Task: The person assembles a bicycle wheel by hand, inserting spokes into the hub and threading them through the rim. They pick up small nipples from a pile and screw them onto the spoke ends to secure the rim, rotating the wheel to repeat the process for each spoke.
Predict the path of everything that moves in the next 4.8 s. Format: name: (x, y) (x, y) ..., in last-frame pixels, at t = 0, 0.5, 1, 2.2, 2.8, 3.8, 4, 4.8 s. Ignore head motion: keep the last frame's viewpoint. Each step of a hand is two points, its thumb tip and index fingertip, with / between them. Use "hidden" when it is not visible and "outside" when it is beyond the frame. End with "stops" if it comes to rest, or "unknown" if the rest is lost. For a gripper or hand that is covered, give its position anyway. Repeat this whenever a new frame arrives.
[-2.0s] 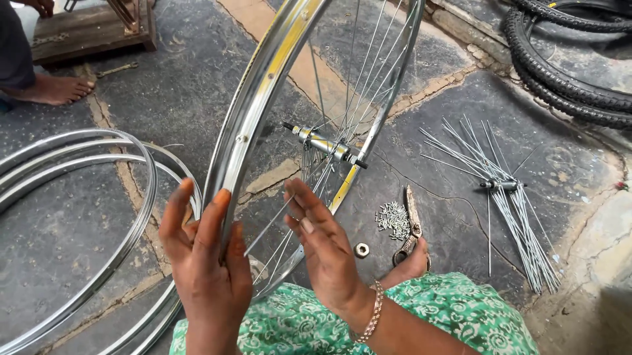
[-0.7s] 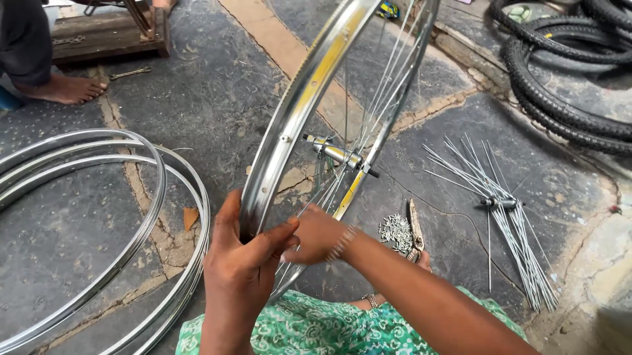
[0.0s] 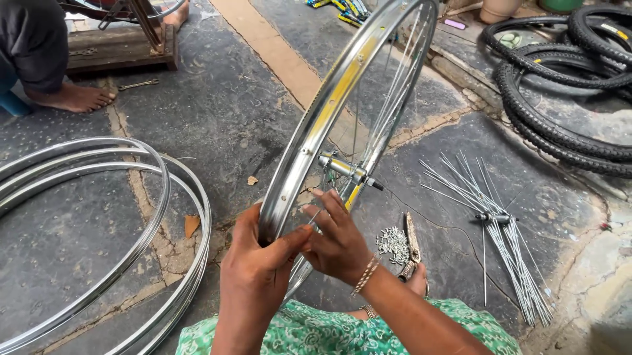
chrome bicycle wheel with hub and spokes: (344, 163) (337, 173) (354, 166) (347, 163) (347, 163) (352, 179) (354, 182) (345, 195)
small silver spoke nipple: hidden hidden hidden hidden hidden (392, 234) (361, 273) hidden
left hand: (304, 245)/(306, 226) (280, 242)/(265, 208) (312, 253)/(316, 233) (314, 267)/(327, 244) (322, 303)/(326, 275) (343, 272)/(341, 245) (347, 266)/(350, 247) (351, 270)/(351, 244)
right hand: (300, 236)/(307, 222) (323, 244)/(323, 241) (336, 224)/(332, 225) (386, 251)/(389, 248) (375, 241)/(380, 240) (409, 246)/(396, 236) (395, 283)/(370, 267) (351, 267)/(323, 230)

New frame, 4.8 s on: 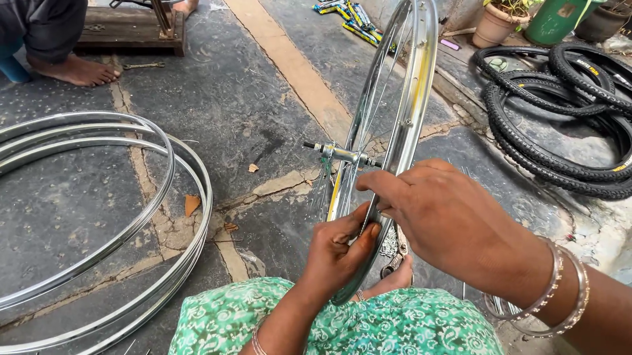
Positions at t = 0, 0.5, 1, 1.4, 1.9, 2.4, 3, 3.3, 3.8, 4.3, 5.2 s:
chrome bicycle wheel with hub and spokes: (379, 154) (380, 148) (379, 143) (376, 140) (380, 127) (392, 129) (395, 130) stops
left hand: (375, 227)/(375, 205) (371, 232)/(370, 231) (354, 234)/(354, 221) (349, 229)/(346, 216) (342, 201)/(344, 188) (348, 213)/(355, 197) (349, 213)/(361, 195) (350, 206)/(357, 194) (351, 206)/(360, 191) (350, 207)/(365, 188) (350, 208)/(364, 184)
right hand: (388, 211)/(363, 179) (366, 260)/(354, 199) (347, 224)/(342, 192) (339, 221)/(342, 196) (377, 186)/(367, 169) (382, 191)/(355, 163) (381, 170)/(351, 155) (382, 166)/(353, 151) stops

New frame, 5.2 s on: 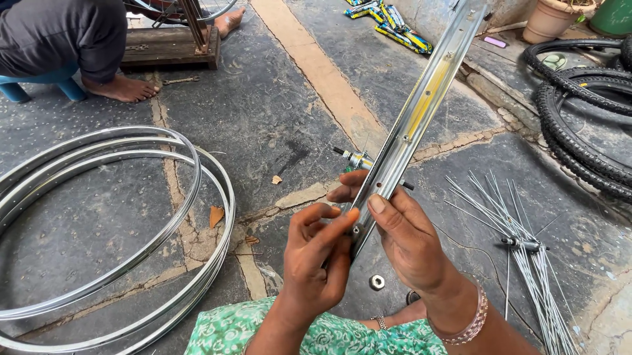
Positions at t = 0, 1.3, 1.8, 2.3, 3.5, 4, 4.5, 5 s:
chrome bicycle wheel with hub and spokes: (398, 156) (381, 162) (382, 162) (389, 166) stops
small silver spoke nipple: (355, 230) (308, 221) (309, 220) hidden hidden hidden hidden hidden
left hand: (345, 240)/(357, 217) (302, 224)/(301, 211) (298, 223)/(295, 208) (300, 222)/(299, 214) (329, 251)/(332, 232) (326, 250)/(330, 225) (326, 250)/(330, 227) (328, 251)/(330, 233)
right hand: (379, 198)/(352, 177) (321, 210)/(302, 195) (325, 204)/(304, 191) (322, 201)/(307, 191) (387, 220)/(380, 193) (331, 274)/(337, 221) (330, 270)/(345, 220) (351, 230)/(351, 227)

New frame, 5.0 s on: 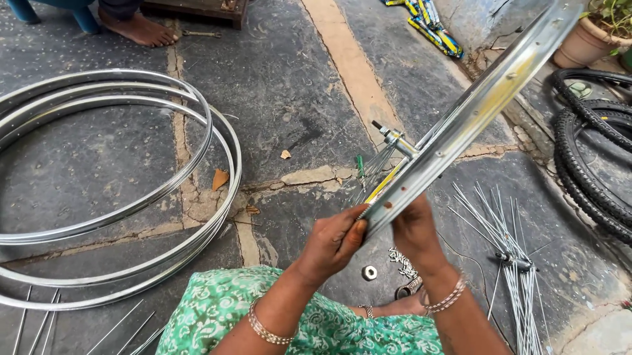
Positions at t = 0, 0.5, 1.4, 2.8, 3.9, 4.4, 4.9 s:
chrome bicycle wheel with hub and spokes: (434, 150) (434, 147) (430, 146) (428, 141) (433, 162) (419, 158) (419, 156)
left hand: (364, 222)/(367, 205) (366, 223)/(370, 208) (374, 236)/(381, 224) (379, 254)/(384, 234) (413, 249)/(420, 223) (415, 252)/(419, 236) (411, 251)/(414, 242)
right hand: (383, 207)/(383, 205) (382, 206)/(380, 204) (421, 231)/(420, 228) (394, 241)/(399, 242) (440, 255)/(442, 226) (439, 250)/(432, 214) (405, 282)/(413, 224)

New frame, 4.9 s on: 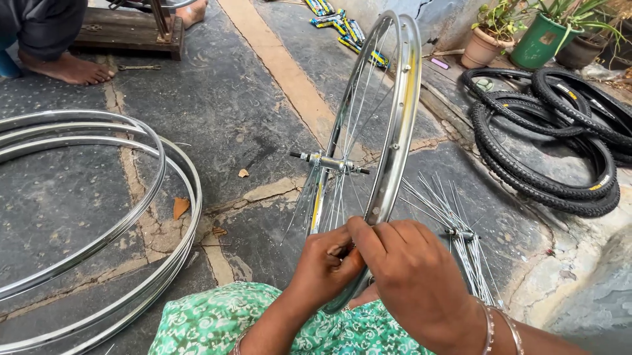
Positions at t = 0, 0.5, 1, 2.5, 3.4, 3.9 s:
chrome bicycle wheel with hub and spokes: (357, 162) (364, 160) (366, 159) (372, 128) (363, 147) (369, 143)
left hand: (365, 247)/(367, 239) (363, 256)/(364, 221) (357, 251)/(360, 217) (340, 225)/(329, 195) (324, 207)/(310, 189) (322, 209)/(309, 194)
right hand: (362, 275)/(360, 222) (358, 248)/(351, 222) (361, 242)/(359, 224) (350, 170)/(337, 146) (351, 290)/(353, 264) (342, 274)/(347, 258)

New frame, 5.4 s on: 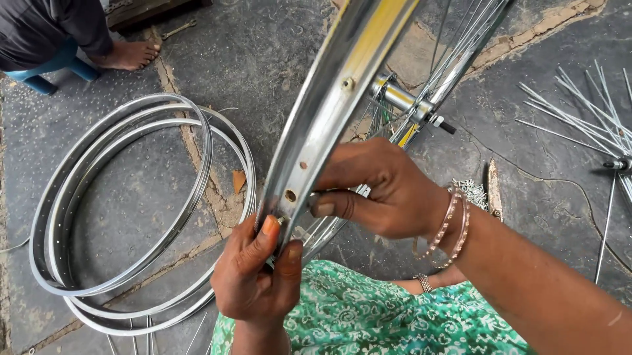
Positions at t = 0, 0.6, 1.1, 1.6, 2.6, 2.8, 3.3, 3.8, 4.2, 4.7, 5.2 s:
chrome bicycle wheel with hub and spokes: (373, 104) (394, 111) (371, 104) (385, 105) (393, 109) (398, 110) (412, 112) (438, 125) (411, 112) (421, 113) (408, 114)
left hand: (293, 240)/(269, 223) (311, 243)/(287, 227) (296, 240)/(274, 217) (301, 246)/(281, 218) (306, 248)/(288, 219) (304, 249)/(287, 219) (317, 250)/(300, 222) (317, 249)/(301, 224) (302, 248)/(284, 217) (317, 250)/(297, 217) (310, 245)/(293, 212)
right hand: (316, 208)/(297, 192) (339, 217)/(308, 194) (280, 225)/(267, 177) (317, 234)/(263, 184) (298, 209)/(287, 173) (293, 220)/(282, 175) (312, 214)/(314, 206) (322, 249)/(301, 215) (300, 224)/(280, 176) (330, 232)/(312, 196) (344, 212)/(319, 196)

